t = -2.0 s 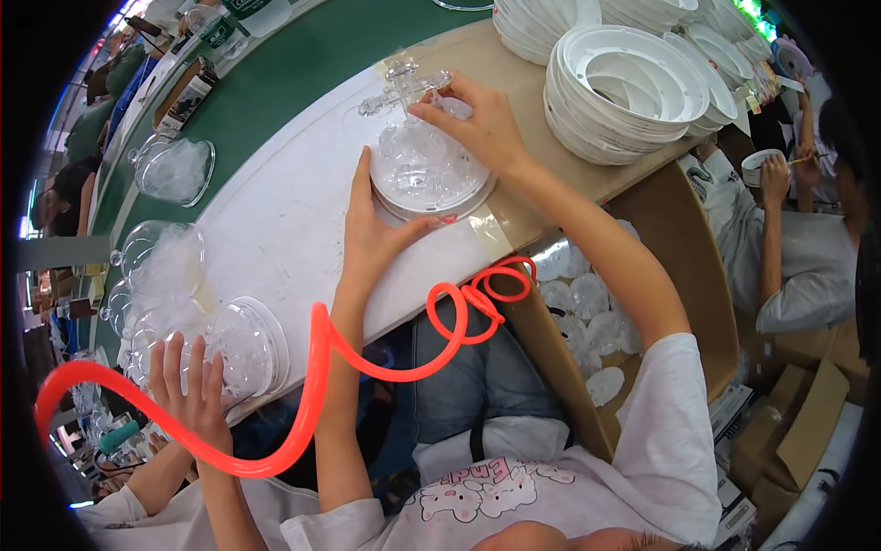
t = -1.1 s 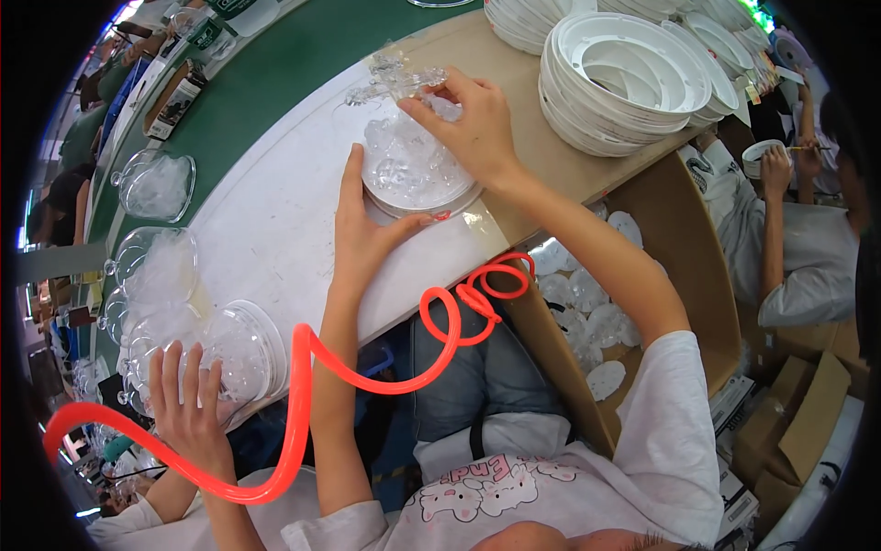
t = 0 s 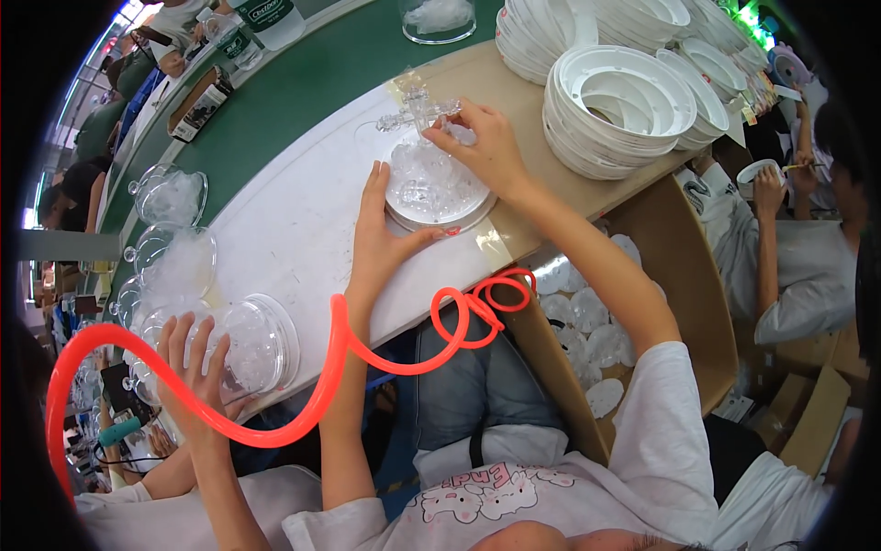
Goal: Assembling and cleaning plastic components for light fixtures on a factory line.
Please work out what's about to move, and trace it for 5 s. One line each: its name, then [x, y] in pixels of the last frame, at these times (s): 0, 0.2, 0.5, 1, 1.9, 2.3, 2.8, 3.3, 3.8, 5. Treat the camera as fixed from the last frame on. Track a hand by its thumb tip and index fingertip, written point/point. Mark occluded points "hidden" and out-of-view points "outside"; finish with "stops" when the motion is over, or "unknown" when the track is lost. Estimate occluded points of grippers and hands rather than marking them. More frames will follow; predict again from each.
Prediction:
clear plastic cross ornament on disc: [434, 168] [430, 167] [428, 165] [432, 169] [386, 193] [246, 283] [259, 280] stops
white plastic ring base: [440, 190] [437, 188] [434, 187] [439, 188] [392, 207] [259, 286] [283, 286] stops
blue air blow gun with red coiled hose: hidden hidden hidden hidden hidden hidden [519, 312] [558, 354] [597, 364] [599, 357]
clear plastic cross ornament on disc: hidden hidden hidden hidden hidden [549, 265] [549, 265] [549, 265] [524, 258] [527, 267]
left hand: [439, 235]/[384, 164] [436, 233]/[381, 164] [432, 231]/[379, 164] [436, 231]/[382, 164] [391, 251]/[339, 196] [263, 327]/[222, 299] [458, 349]/[441, 300] [535, 321]/[526, 333] [528, 284]/[546, 264] [543, 266]/[523, 247]
right hand: [427, 136]/[449, 125] [425, 135]/[444, 124] [423, 133]/[442, 123] [460, 158]/[468, 129] [447, 192]/[442, 171] [507, 249]/[496, 231] [516, 301]/[523, 309] [550, 350]/[551, 356] [584, 380]/[583, 365] [586, 381]/[591, 353]

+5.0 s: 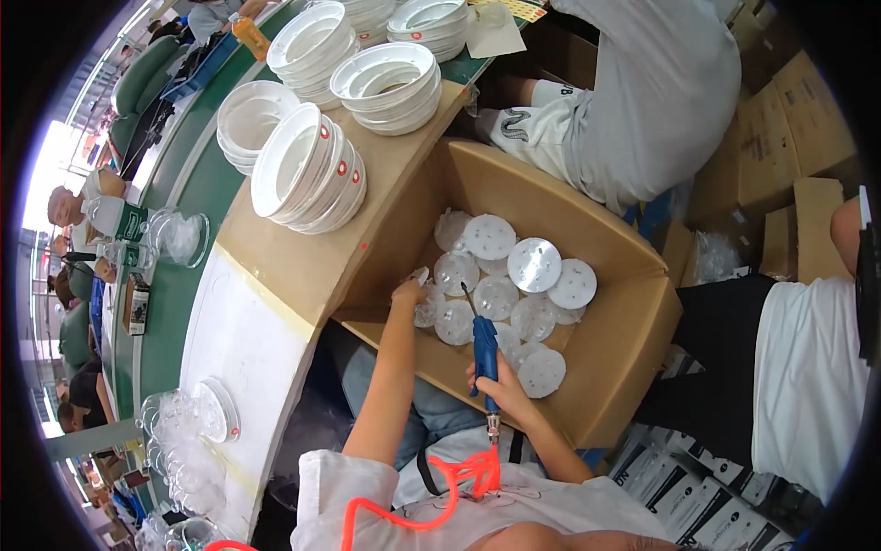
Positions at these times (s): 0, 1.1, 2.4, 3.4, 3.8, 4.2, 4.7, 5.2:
blue air blow gun with red coiled hose: [485, 353] [475, 368] [501, 363] [511, 363] [474, 371] [477, 371] [501, 364] [487, 363]
clear plastic cross ornament on disc: [424, 298] [455, 244] [435, 270] [439, 271] [440, 271] [445, 272] [442, 268] [449, 272]
left hand: [434, 290]/[413, 283] [423, 241]/[446, 233] [399, 266]/[425, 252] [398, 269]/[425, 257] [403, 266]/[426, 258] [410, 264]/[431, 254] [407, 265]/[429, 254] [410, 260]/[435, 261]
right hand: [478, 381]/[477, 352] [478, 398]/[480, 371] [496, 384]/[498, 373] [509, 386]/[505, 379] [479, 393]/[479, 384] [482, 394]/[484, 383] [497, 387]/[499, 380] [488, 390]/[493, 380]

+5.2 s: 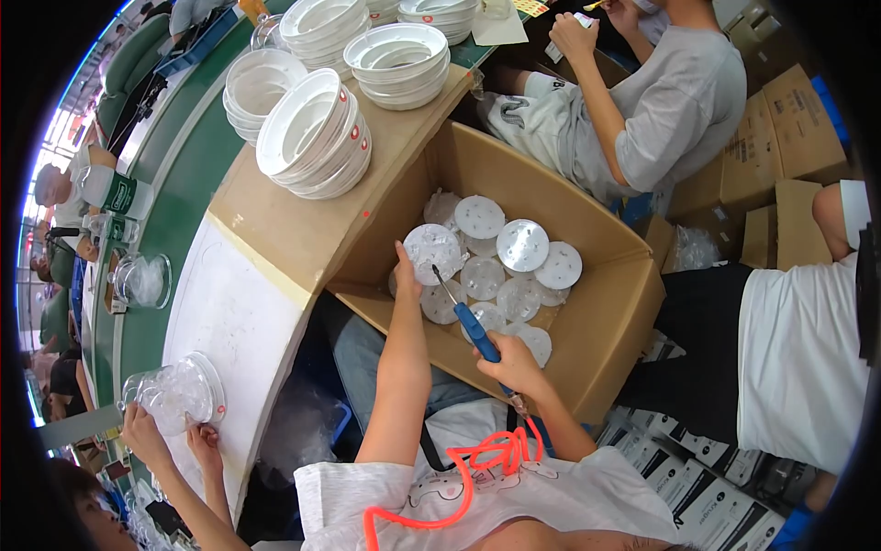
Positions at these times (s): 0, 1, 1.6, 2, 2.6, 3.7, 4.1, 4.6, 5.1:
blue air blow gun with red coiled hose: [478, 335] [524, 329] [479, 345] [483, 351] [489, 343] [456, 322] [391, 310] [391, 310] hidden
clear plastic cross ornament on disc: [432, 253] [431, 251] [419, 251] [412, 250] [418, 248] [440, 233] [324, 277] [233, 299] [206, 337]
white plastic ring base: [299, 121] [299, 121] [299, 121] [299, 121] [299, 121] [299, 121] [299, 121] [251, 124] [249, 260]
right hand: [479, 362]/[483, 353] [523, 355]/[516, 349] [483, 368]/[483, 359] [487, 379]/[486, 366] [489, 370]/[490, 361] [440, 319]/[462, 337] [391, 195]/[387, 183] [263, 123]/[267, 110] [274, 261]/[273, 264]

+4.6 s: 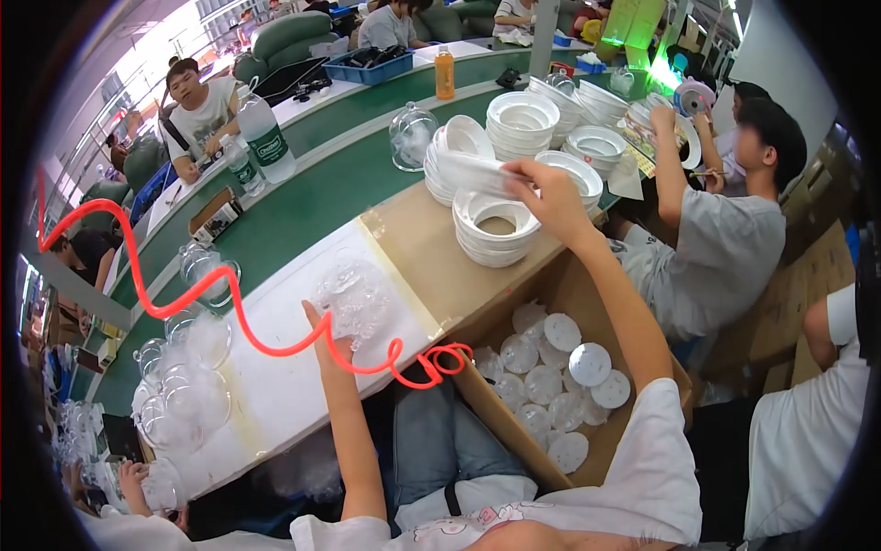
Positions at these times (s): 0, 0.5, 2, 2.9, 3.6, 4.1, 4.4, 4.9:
clear plastic cross ornament on disc: [355, 300] [298, 318] [368, 273] [369, 272] [380, 280] [380, 284] stops
white plastic ring base: [482, 174] [375, 279] [373, 290] [373, 290] [381, 306] stops
left hand: [301, 303]/[334, 286] [268, 330]/[290, 308] [378, 322]/[327, 288] [378, 325]/[330, 292] [398, 339]/[333, 301] stops
right hand: [509, 181]/[508, 173] [404, 291]/[396, 294] [337, 245]/[343, 241] [346, 239]/[353, 233] [357, 251]/[360, 243] [351, 264]/[351, 257] [348, 263]/[348, 257] [344, 270]/[344, 263]

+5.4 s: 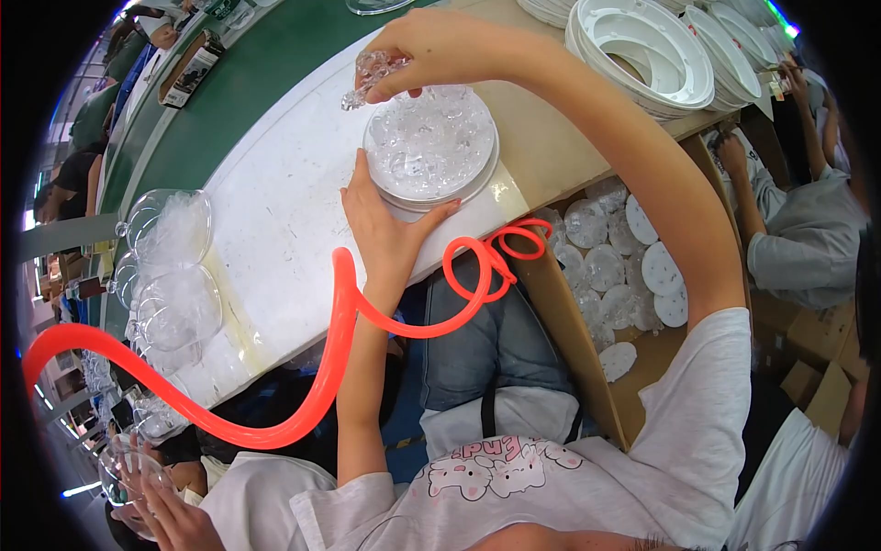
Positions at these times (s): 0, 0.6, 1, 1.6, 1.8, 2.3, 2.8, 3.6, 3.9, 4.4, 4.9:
clear plastic cross ornament on disc: [428, 139] [422, 140] [425, 144] [423, 137] [423, 137] [243, 238] [241, 326] stops
white plastic ring base: [434, 161] [429, 161] [432, 162] [434, 156] [435, 155] [259, 241] [258, 322] stops
white plastic ring base: [644, 51] [644, 51] [644, 51] [644, 51] [644, 51] [644, 51] [645, 46] [649, 36] [485, 5] [433, 147] [433, 147]
left hand: [456, 209]/[364, 155] [451, 207]/[363, 155] [453, 208]/[368, 157] [451, 204]/[368, 152] [452, 200]/[367, 150] [287, 273]/[232, 254] [314, 340]/[267, 332] [488, 285]/[419, 237] [489, 296]/[467, 258] [506, 317]/[489, 313] [512, 467]/[521, 455]
right hand: [367, 95]/[384, 88] [358, 97]/[381, 88] [375, 106]/[378, 90] [403, 60]/[401, 25] [495, 113]/[501, 86] [624, 195]/[629, 166] [649, 98]/[648, 79] [632, 8]/[658, 22] [615, 24]/[581, 11] [540, 137]/[544, 138] [540, 295]/[547, 308]

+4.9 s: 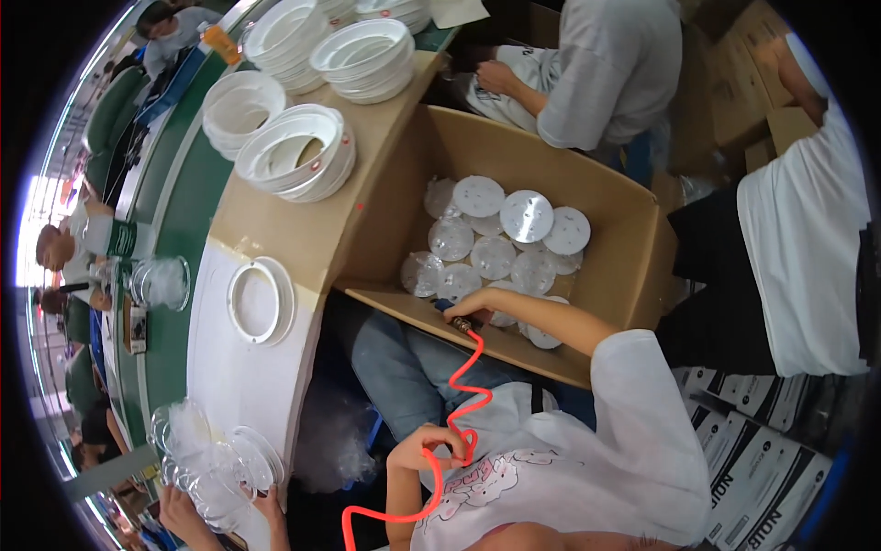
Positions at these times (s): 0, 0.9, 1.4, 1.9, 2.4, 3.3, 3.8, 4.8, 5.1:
blue air blow gun with red coiled hose: [453, 314] [521, 303] [535, 264] [486, 282] [486, 268] [482, 304] [480, 303] [542, 248] [543, 248]
clear plastic cross ornament on disc: [527, 216] [527, 216] [527, 216] [526, 216] [527, 229] [504, 258] [507, 243] [490, 258] [488, 257]
left hand: [460, 469]/[460, 456] [520, 247]/[515, 235] [553, 245]/[530, 238] [501, 281]/[476, 247] [496, 270]/[489, 238] [510, 275]/[502, 262] [506, 269]/[499, 255] [451, 271]/[460, 253] [462, 268]/[449, 234]
right hand: [438, 322]/[453, 327] [515, 330]/[512, 322] [520, 292]/[523, 276] [532, 214]/[556, 209] [547, 218]/[548, 210] [516, 246]/[510, 236] [521, 290]/[515, 279] [523, 259]/[514, 258] [512, 269]/[512, 262]

